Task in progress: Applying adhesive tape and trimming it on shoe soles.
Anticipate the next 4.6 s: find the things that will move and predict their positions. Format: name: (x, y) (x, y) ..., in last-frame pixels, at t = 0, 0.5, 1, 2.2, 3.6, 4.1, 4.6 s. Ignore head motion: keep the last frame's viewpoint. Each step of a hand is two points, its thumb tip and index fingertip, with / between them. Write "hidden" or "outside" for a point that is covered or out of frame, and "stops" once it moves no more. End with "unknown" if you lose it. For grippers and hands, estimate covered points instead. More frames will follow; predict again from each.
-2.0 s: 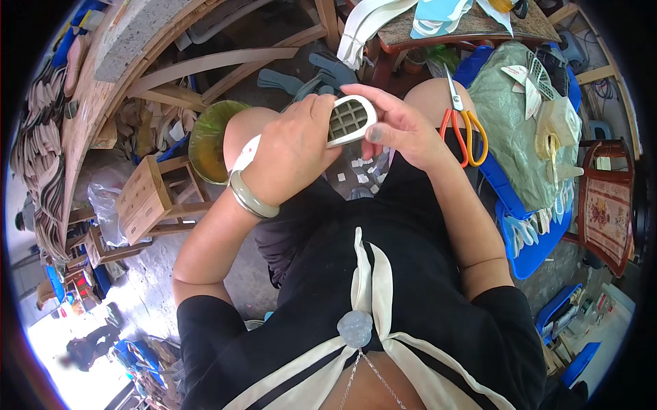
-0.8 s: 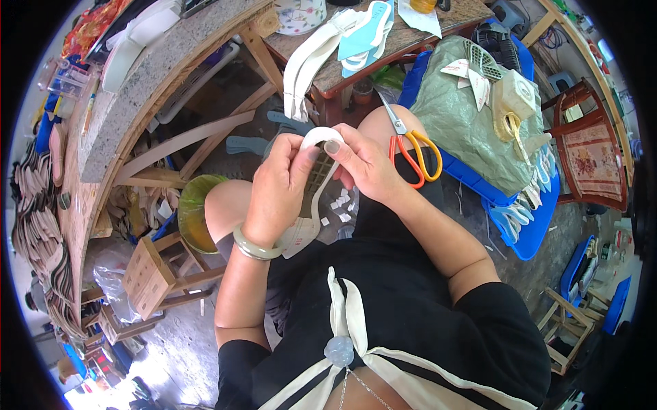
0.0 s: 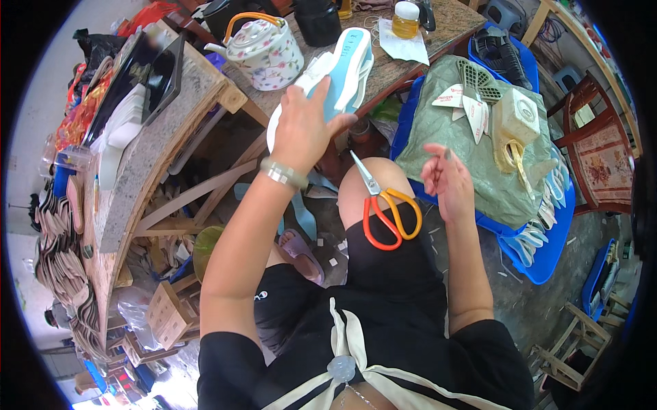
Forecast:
blue pointed shoe sole with white edging: (338, 76) (350, 69) (344, 80) (334, 83) stops
left hand: (350, 117)/(325, 78) (352, 108)/(333, 76) (346, 114)/(318, 80) (250, 215)/(246, 202) (295, 135)/(283, 130) (277, 140)/(273, 140) (283, 143)/(275, 135)
right hand: (447, 150)/(427, 146) (444, 166)/(431, 164) (434, 179)/(424, 176) (279, 241)/(272, 236) (285, 125)/(278, 124) (279, 138)/(271, 137) (281, 131)/(274, 131)

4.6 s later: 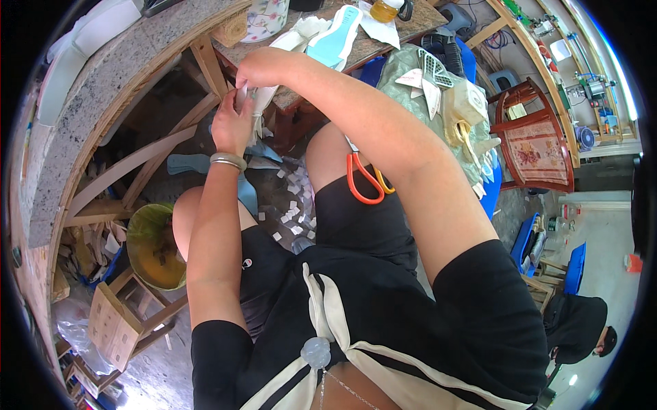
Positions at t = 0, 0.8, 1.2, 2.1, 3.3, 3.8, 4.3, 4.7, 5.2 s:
white tape strip: hidden (242, 49) (227, 108) (216, 73) (221, 296) (232, 295) (206, 274) (180, 128) (207, 274)
white tape strip: hidden hidden (234, 113) (229, 156) (237, 280) (249, 271) (207, 264) (231, 251) (236, 288)
left hand: (248, 99)/(237, 92) (256, 97)/(241, 90) (269, 92)/(261, 77) (289, 79)/(298, 57) (179, 302)/(175, 268) (184, 288)/(176, 259) (171, 294)/(170, 280) (180, 291)/(172, 289) (263, 287)/(219, 274)
right hand: (250, 86)/(239, 85) (259, 31)/(262, 30) (239, 84)/(228, 78) (238, 104)/(217, 102) (206, 304)/(197, 293) (188, 282)/(193, 281) (181, 232)/(176, 234) (301, 77)/(270, 60) (225, 225)/(207, 226)

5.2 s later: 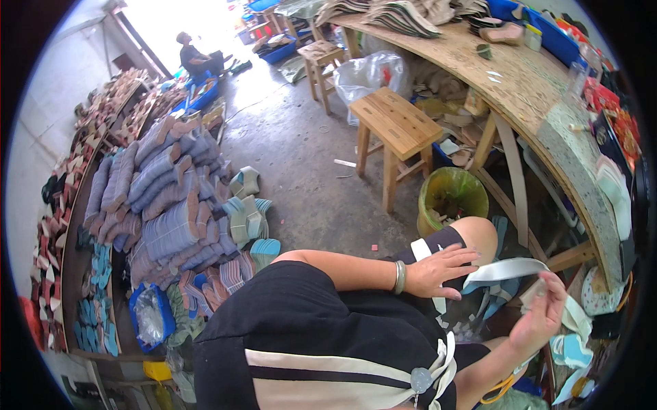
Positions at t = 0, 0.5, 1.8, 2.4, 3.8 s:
blue pointed shoe sole stamped 3300: outside outside hidden (530, 344) (545, 291)
white tape strip: (508, 270) (518, 292) (511, 316) (541, 313) (530, 310)
left hand: (454, 300)/(476, 268) (544, 217)/(556, 213) (518, 310)/(532, 294) (506, 329)/(537, 331) (528, 283)/(532, 281)
right hand: (540, 291)/(546, 282) (478, 353)/(499, 337) unknown

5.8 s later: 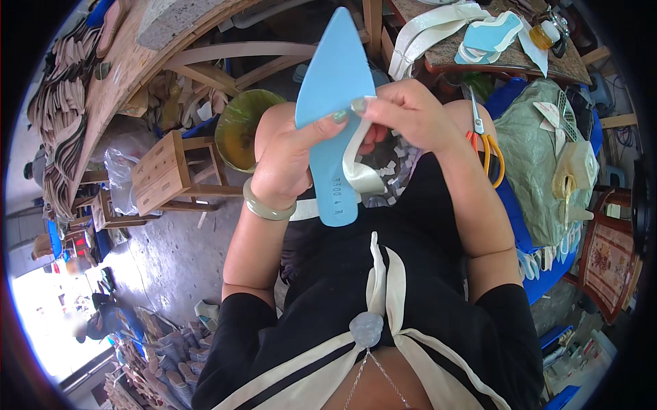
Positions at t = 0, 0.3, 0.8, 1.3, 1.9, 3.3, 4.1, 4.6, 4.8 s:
blue pointed shoe sole stamped 3300: (335, 118) (316, 127) (273, 108) (253, 129) (261, 137) (360, 130) (350, 144) stops
white tape strip: (355, 159) (345, 160) (326, 133) (322, 149) (318, 151) (391, 123) (345, 80) (320, 86) (322, 86)
left hand: (339, 117)/(356, 93) (256, 149)/(334, 95) (306, 118)/(303, 91) (265, 137)/(276, 90) (270, 143)/(304, 121) (365, 150)/(351, 130) (341, 93)/(353, 78) (345, 110)/(342, 83) (364, 103)/(330, 75)
right hand: (358, 106)/(360, 128) (341, 118)/(351, 130) (365, 137)/(353, 112) (349, 168)/(341, 153) (334, 163)/(330, 153) (400, 115)/(384, 96) (391, 95)/(379, 84) (361, 128)/(357, 119) (365, 130)/(361, 122)

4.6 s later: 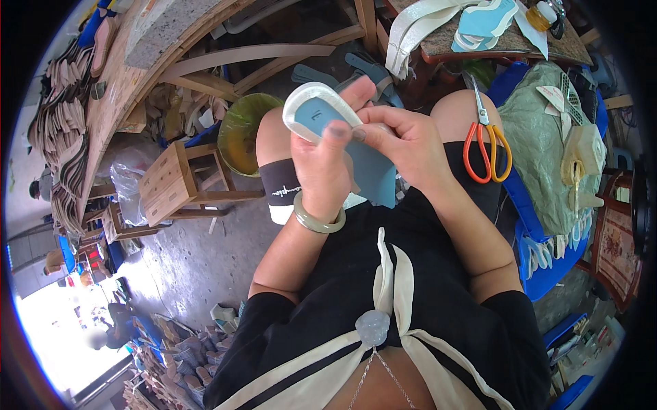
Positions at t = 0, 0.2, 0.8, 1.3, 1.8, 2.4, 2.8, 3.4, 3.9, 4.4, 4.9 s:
scissors with orange and yellow handles: (486, 137) (486, 137) (486, 137) (486, 137) (486, 137) (486, 137) (487, 138) (417, 194) (483, 136) (488, 136) (488, 136)
blue pointed shoe sole stamped 3300: (349, 146) (347, 145) (319, 137) (316, 145) (324, 142) (395, 207) (351, 137) (377, 208) (348, 140) (376, 129) (367, 137)
white tape strip: (313, 90) (316, 89) (278, 81) (255, 106) (269, 97) (422, 269) (297, 103) (388, 249) (299, 89) (331, 62) (372, 75)
left hand: (339, 114)/(336, 85) (359, 105)/(324, 77) (338, 127)/(310, 67) (310, 127)/(332, 115) (361, 132)/(355, 115) (384, 185)/(400, 164) (349, 111)/(359, 100) (383, 164)/(383, 155) (359, 119)/(376, 111) (405, 136)/(404, 124) (329, 70)/(390, 100)
right hand: (359, 130)/(355, 120) (364, 131)/(360, 122) (366, 143)/(364, 132) (380, 134)/(372, 130) (368, 142)/(364, 140) (414, 150)/(409, 131) (490, 159)/(499, 127) (395, 240)/(409, 165) (478, 153)/(489, 128) (413, 145)/(405, 157) (383, 66)/(349, 67)

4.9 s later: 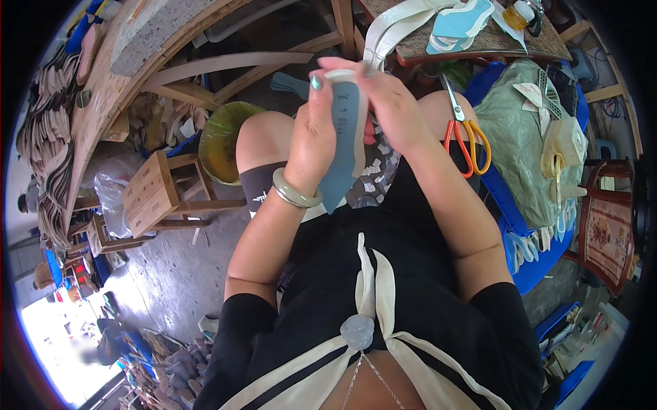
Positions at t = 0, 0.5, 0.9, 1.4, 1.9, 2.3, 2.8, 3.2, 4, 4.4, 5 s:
blue pointed shoe sole stamped 3300: (343, 138) (360, 149) (380, 122) (415, 132) (489, 60) (495, 48) (503, 26) (477, 9) (466, 15) stops
white tape strip: (347, 78) (377, 96) (413, 114) (423, 140) (521, 29) (517, 33) (504, 46) (447, 8) (446, 24) stops
pointed shoe sole with red-printed white underside: (528, 92) (528, 92) (528, 92) (528, 92) (528, 92) (528, 92) (528, 92) (528, 92) (528, 92) (528, 99) (553, 77)
left hand: (304, 74)/(365, 102) (370, 114)/(392, 122) (374, 142)/(360, 112) (397, 155)/(388, 115) (441, 78)/(435, 77) (451, 57)/(455, 52) (348, 38)/(366, 40) (284, 103)/(294, 97) (300, 128)/(305, 119) (352, 146)/(356, 138) (357, 152)/(359, 145)
right hand: (356, 68)/(325, 71) (374, 114)/(343, 94) (440, 105)/(369, 72) (435, 87)/(430, 99) (534, 37)/(522, 28) (537, 58)/(535, 47) (515, 42)/(511, 32) (477, 20)/(487, 15) (521, 88)/(533, 67) (543, 116)/(537, 89) (553, 93)/(555, 91)

